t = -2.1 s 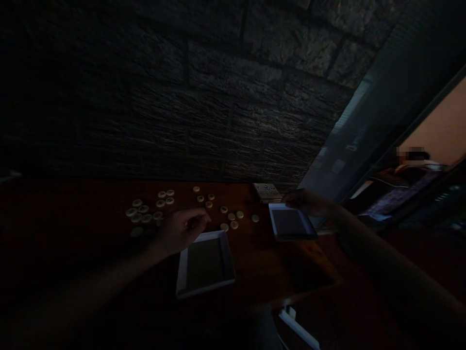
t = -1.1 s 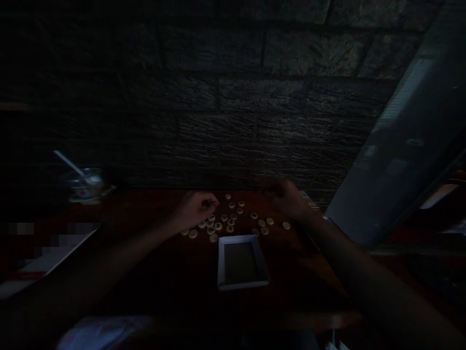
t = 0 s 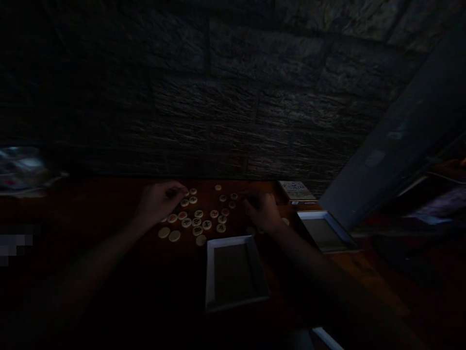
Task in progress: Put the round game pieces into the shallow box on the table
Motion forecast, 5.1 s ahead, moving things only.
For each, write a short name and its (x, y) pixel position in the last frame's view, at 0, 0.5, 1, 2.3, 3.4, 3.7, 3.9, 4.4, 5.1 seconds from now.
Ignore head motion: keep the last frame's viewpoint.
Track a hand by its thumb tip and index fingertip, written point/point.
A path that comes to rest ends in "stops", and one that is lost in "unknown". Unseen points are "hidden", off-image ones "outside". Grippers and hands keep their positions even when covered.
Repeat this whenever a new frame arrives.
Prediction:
left hand: (186, 190)/(188, 191) (192, 193)/(195, 197) (184, 190)/(188, 192) (168, 185)/(173, 184) (170, 246)/(181, 231) (175, 241)/(182, 238) (179, 239)/(186, 235) (177, 233)/(190, 229) (170, 229)/(173, 226)
right hand: (245, 199)/(237, 196) (273, 177)/(275, 173) unknown

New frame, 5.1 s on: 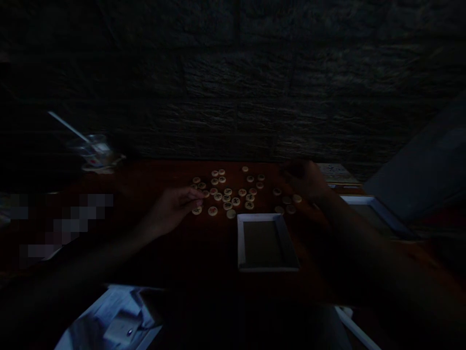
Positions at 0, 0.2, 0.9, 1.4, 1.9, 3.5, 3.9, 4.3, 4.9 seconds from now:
round wooden game piece: (297, 198) (297, 198) hidden hidden hidden (309, 209) (303, 208) stops
left hand: (205, 202)/(207, 200) (206, 205)/(206, 204) (231, 209)/(240, 209) (230, 188)/(236, 190) (251, 175)/(256, 176) (242, 176)/(246, 177) (246, 177)/(253, 175) (243, 176)/(254, 171) (241, 176)/(244, 180)
right hand: (284, 172)/(279, 173) (286, 175)/(280, 177) (279, 200)/(285, 207) (287, 217)/(279, 213) (278, 201)/(284, 209) (299, 213)/(314, 218) (294, 182)/(293, 190) (266, 183)/(258, 180) (282, 179)/(274, 175)

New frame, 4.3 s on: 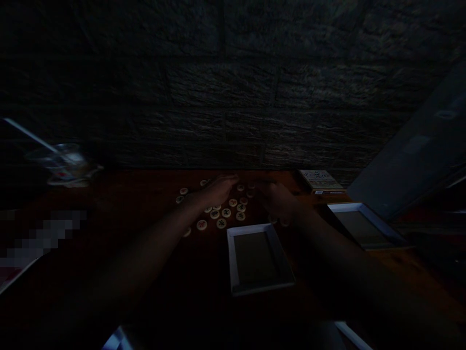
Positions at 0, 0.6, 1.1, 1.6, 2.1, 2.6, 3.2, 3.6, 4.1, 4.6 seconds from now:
round wooden piece with red character: (233, 182) (230, 187) (225, 188) (227, 182) (247, 189) (245, 198) (243, 198) (246, 201) (242, 193) (247, 203)
left hand: (231, 185)/(242, 179) (229, 185)/(233, 189) (221, 181)/(226, 178) (231, 185)/(232, 182) (251, 191)/(248, 187) (248, 207)/(250, 195) (243, 200)/(247, 196) (249, 210)/(250, 199) (242, 199)/(242, 189) (247, 203)/(248, 195)
right hand: (255, 192)/(247, 189) (270, 187)/(262, 183) (269, 188)/(261, 182) (266, 189)/(258, 183) (246, 192)/(243, 192) (241, 201)/(243, 203) (241, 202)/(243, 202) (239, 207)/(242, 204) (242, 200)/(241, 197) (239, 213)/(248, 202)

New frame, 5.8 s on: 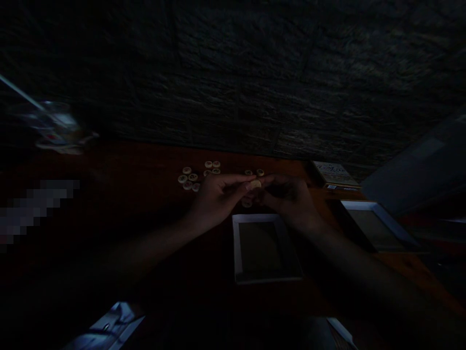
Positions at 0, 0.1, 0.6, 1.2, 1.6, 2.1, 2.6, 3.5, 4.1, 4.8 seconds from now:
left hand: (255, 184)/(258, 177) (255, 184)/(258, 179) (260, 195)/(262, 183) (255, 183)/(258, 176) (260, 188)/(256, 182) (260, 187)/(256, 178) (259, 186)/(255, 177) (257, 184)/(255, 180) (256, 184)/(255, 182) (260, 187)/(262, 191)
right hand: (249, 197)/(252, 188) (249, 198)/(253, 189) (253, 187)/(254, 191) (254, 192)/(254, 183) (253, 191)/(254, 188) (255, 188)/(253, 182) (253, 194)/(255, 179) (252, 196)/(253, 184) (252, 197)/(253, 180) (252, 201)/(250, 181)

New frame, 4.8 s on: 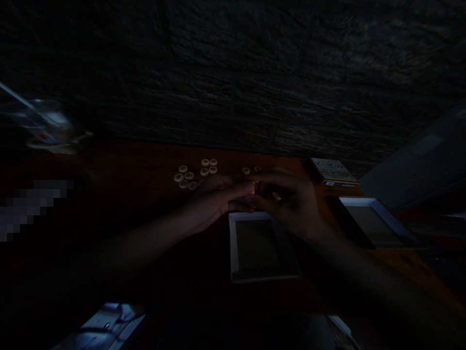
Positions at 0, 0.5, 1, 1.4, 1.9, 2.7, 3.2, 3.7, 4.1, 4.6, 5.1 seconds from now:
round wooden piece with red character: (253, 187) (252, 187) (252, 184) (253, 186) (252, 181) (254, 186) (251, 184) (251, 190) (251, 197) hidden hidden
left hand: (256, 185)/(259, 189) (256, 187)/(259, 188) (257, 190)/(256, 186) (256, 190)/(257, 185) (254, 189)/(253, 172) (257, 192)/(257, 178) (252, 181)/(256, 172) (254, 182)/(257, 174) (242, 170)/(247, 176) (245, 186)/(248, 194) (245, 185)/(248, 193)
right hand: (248, 199)/(245, 179) (250, 200)/(245, 181) (250, 199)/(245, 179) (252, 197)/(246, 181) (249, 192)/(255, 180) (253, 185)/(253, 190) (252, 196)/(246, 182) (251, 201)/(248, 187) (252, 210)/(249, 197) (241, 230)/(246, 238) (242, 225)/(238, 235)

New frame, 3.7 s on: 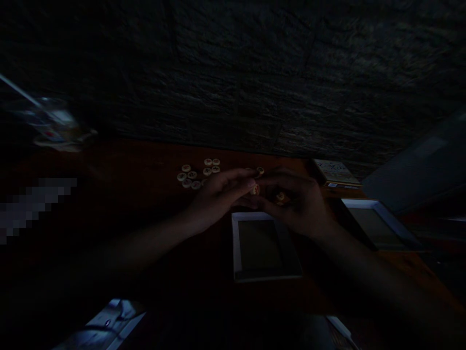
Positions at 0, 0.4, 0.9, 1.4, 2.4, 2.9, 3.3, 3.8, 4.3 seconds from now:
round wooden piece with red character: (255, 189) (255, 196) hidden hidden (238, 219) stops
left hand: (258, 180)/(261, 173) (246, 168)/(251, 174) (248, 185)/(251, 193) (249, 184)/(251, 192) (191, 132)/(200, 135) (201, 148)/(203, 150) (209, 160)/(210, 160) (219, 172)/(222, 172) (215, 155)/(217, 161)
right hand: (254, 200)/(252, 185) (255, 209)/(253, 195) (244, 229)/(248, 237) (245, 223)/(241, 233) (267, 183)/(265, 192) (288, 164)/(285, 166) (286, 168)/(282, 169) (281, 174)/(274, 175) (294, 154)/(288, 172)

